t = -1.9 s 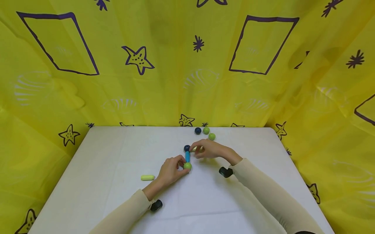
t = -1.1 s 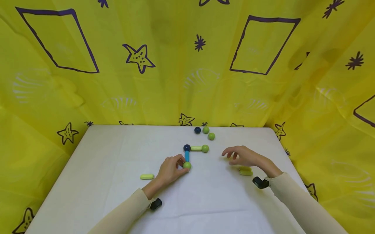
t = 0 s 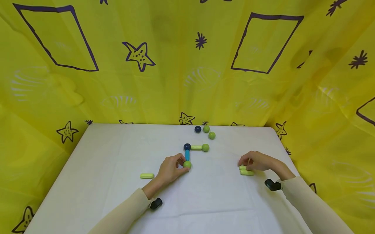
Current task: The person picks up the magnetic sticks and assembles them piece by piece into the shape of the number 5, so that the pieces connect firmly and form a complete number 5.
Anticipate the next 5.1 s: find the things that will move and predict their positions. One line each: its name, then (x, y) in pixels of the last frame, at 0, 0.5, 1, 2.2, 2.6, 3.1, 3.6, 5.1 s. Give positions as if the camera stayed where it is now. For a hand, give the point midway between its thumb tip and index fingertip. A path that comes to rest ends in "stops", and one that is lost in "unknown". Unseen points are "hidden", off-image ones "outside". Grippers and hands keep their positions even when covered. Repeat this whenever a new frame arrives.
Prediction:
light green magnetic stick: (244, 168) (244, 168) (243, 163) (216, 157) (207, 159) (199, 160) stops
right hand: (245, 169) (246, 168) (244, 164) (218, 158) (209, 159) (201, 160) (199, 160) (202, 158)

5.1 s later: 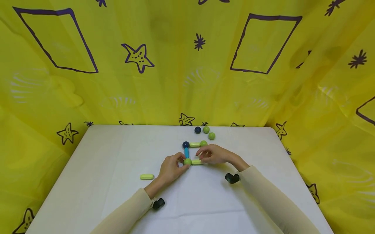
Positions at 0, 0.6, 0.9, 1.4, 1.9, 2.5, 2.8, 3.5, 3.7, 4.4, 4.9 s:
green magnetic ball: (212, 136) (212, 136) (212, 136) (212, 136) (212, 136) (211, 136) (212, 136) (215, 138) (216, 141) (215, 149) (211, 155)
right hand: (202, 159) (218, 147) (219, 141) (216, 136) (215, 136) (215, 136) (215, 136) (218, 139) (219, 142) (218, 150) (213, 156)

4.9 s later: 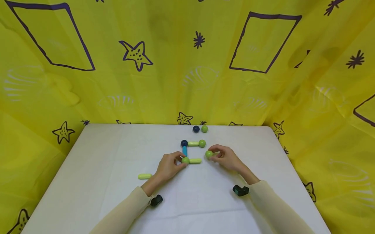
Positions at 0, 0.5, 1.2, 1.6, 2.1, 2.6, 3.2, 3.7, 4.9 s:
right hand: (212, 155) (208, 160) (207, 161) (207, 161) (209, 160) (224, 160) (241, 165) (244, 171) (245, 172)

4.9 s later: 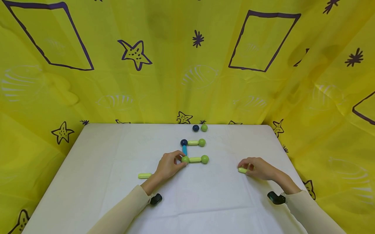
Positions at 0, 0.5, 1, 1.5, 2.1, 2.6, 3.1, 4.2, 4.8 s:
light green magnetic stick: (243, 170) (243, 168) (240, 164) (231, 164) (218, 169) (210, 169) (208, 168) stops
right hand: (245, 171) (245, 168) (242, 164) (233, 165) (219, 169) (212, 169) (210, 168) stops

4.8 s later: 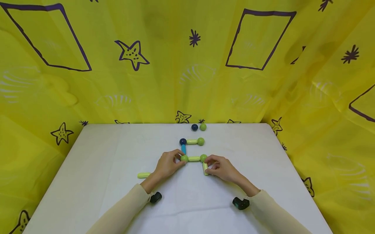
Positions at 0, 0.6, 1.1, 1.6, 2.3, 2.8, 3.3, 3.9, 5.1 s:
green magnetic ball: (203, 127) (203, 127) (203, 127) (203, 127) (203, 127) (202, 127) (202, 127) (204, 128) (215, 147)
right hand: (208, 168) (217, 158) (217, 146) (211, 130) (206, 126) (205, 127) (205, 127) (206, 127) (218, 148)

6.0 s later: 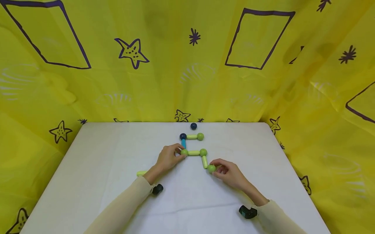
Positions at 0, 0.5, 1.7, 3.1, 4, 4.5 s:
left hand: (188, 153) (188, 153) (207, 160) (209, 164) stops

